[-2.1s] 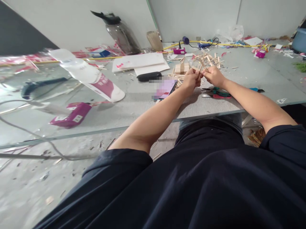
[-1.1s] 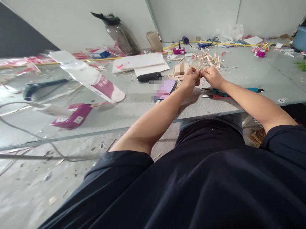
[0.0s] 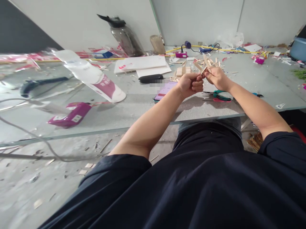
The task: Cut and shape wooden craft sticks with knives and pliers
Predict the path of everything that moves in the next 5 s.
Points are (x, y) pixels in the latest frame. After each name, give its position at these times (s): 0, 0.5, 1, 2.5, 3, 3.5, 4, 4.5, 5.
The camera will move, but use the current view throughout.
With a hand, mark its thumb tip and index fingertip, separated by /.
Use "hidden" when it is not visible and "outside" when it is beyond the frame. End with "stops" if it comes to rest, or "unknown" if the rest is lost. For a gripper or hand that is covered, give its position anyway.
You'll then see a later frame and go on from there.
right hand: (203, 71)/(207, 79) (201, 69)/(206, 77) (202, 70)/(205, 77) (209, 69)/(208, 74) (206, 74)/(208, 82) (202, 76)/(204, 81) (202, 76)/(204, 82) (202, 75)/(203, 82) (202, 72)/(204, 82)

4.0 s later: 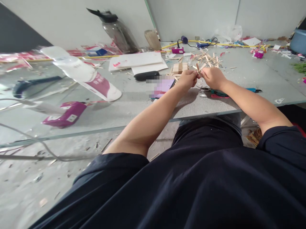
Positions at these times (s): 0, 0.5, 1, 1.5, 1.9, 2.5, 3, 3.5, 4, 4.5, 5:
cross of interlocked wooden craft sticks: (198, 71) (198, 71) (198, 70) (197, 68) (196, 87) (199, 122) (201, 123) (202, 125) (202, 128) (202, 126) (200, 121)
notched wooden craft stick: hidden hidden hidden hidden (194, 87) (193, 120) (197, 121) (197, 125) (196, 130) (197, 126) (224, 115)
left hand: (196, 71)/(197, 76) (197, 72)/(197, 76) (197, 70)/(196, 75) (195, 69)/(189, 73) (195, 81)/(185, 96) (195, 119)/(194, 128) (202, 122)/(199, 130) (203, 127)/(200, 132) (206, 134)/(201, 134) (203, 127)/(200, 134) (203, 120)/(199, 129)
right hand: (199, 72)/(201, 78) (199, 70)/(201, 78) (199, 68)/(201, 78) (198, 71)/(204, 74) (207, 83)/(207, 81) (202, 121)/(206, 124) (205, 120)/(207, 123) (205, 125)/(205, 126) (204, 130)/(205, 131) (208, 127)/(205, 126) (215, 120)/(215, 116)

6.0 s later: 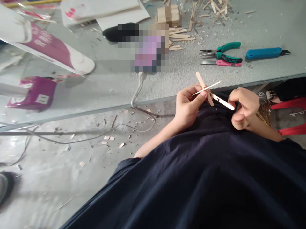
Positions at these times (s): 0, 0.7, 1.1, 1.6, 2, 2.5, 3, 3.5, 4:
cross of interlocked wooden craft sticks: (205, 88) (210, 100) (210, 101) (211, 104) (210, 106) (210, 109) (212, 105) (213, 104) (210, 98)
notched wooden craft stick: (219, 107) (221, 96) (219, 102) (206, 107) (204, 108) (204, 112) (206, 106) (208, 105) (208, 101)
left hand: (211, 92)/(207, 98) (214, 100)/(209, 108) (214, 103)/(209, 108) (211, 101)/(206, 109) (212, 103)/(206, 108) (211, 105)/(208, 112) (214, 108)/(207, 113) (214, 106)/(207, 111) (206, 101)/(210, 104)

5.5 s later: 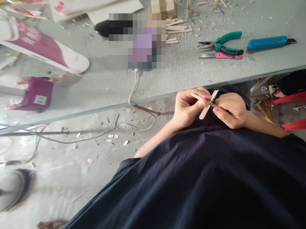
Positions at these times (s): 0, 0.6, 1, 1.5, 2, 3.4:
cross of interlocked wooden craft sticks: (209, 104) (209, 103) (210, 105) (210, 105) (207, 97) outside
notched wooden craft stick: (209, 104) (209, 103) (210, 105) (210, 105) (207, 97) outside
left hand: (211, 102)/(207, 105) (209, 101)/(208, 104) (208, 112)/(206, 91) (209, 109)/(207, 107) (204, 100)/(202, 102) outside
right hand: (212, 111)/(226, 118) (211, 110)/(222, 115) (213, 108)/(214, 110) (213, 104)/(212, 108) (215, 115)/(215, 99) (218, 3)/(214, 8)

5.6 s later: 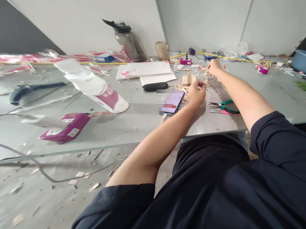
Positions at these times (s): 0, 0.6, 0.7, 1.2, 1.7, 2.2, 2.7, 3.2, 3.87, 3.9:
green-handled pliers: (224, 106) (224, 106) (224, 106) (225, 108) (227, 101) (229, 98) (229, 98) (230, 98) (240, 105) (240, 105)
left hand: (204, 87)/(205, 88) (213, 89)/(213, 91) (212, 89)/(212, 91) (191, 94)/(195, 92) (190, 94)/(195, 92) (194, 98)/(196, 95) (193, 97)/(197, 92) stops

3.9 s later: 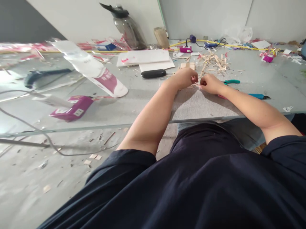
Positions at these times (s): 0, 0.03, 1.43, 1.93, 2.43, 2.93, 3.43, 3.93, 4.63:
pink-handled metal file: (221, 97) (221, 97) (221, 97) (221, 97) (221, 97) (221, 97) (223, 95) (225, 83) (213, 77)
flat wooden craft stick: hidden hidden (196, 78) (198, 77) (208, 80) (204, 77) (205, 73) (205, 78) (206, 84)
left hand: (190, 83)/(196, 82) (189, 82)/(196, 81) (186, 80)/(190, 80) (190, 84)/(195, 81) (204, 82)/(206, 82) (205, 77)/(205, 79) (205, 72)/(205, 74) unknown
right hand: (199, 86)/(200, 88) (199, 86)/(200, 88) (203, 84)/(204, 86) (209, 80)/(208, 82) (211, 79)/(210, 81) (224, 87)/(224, 79) (219, 99)/(221, 93) (222, 87)/(222, 84) (211, 78)/(215, 81)

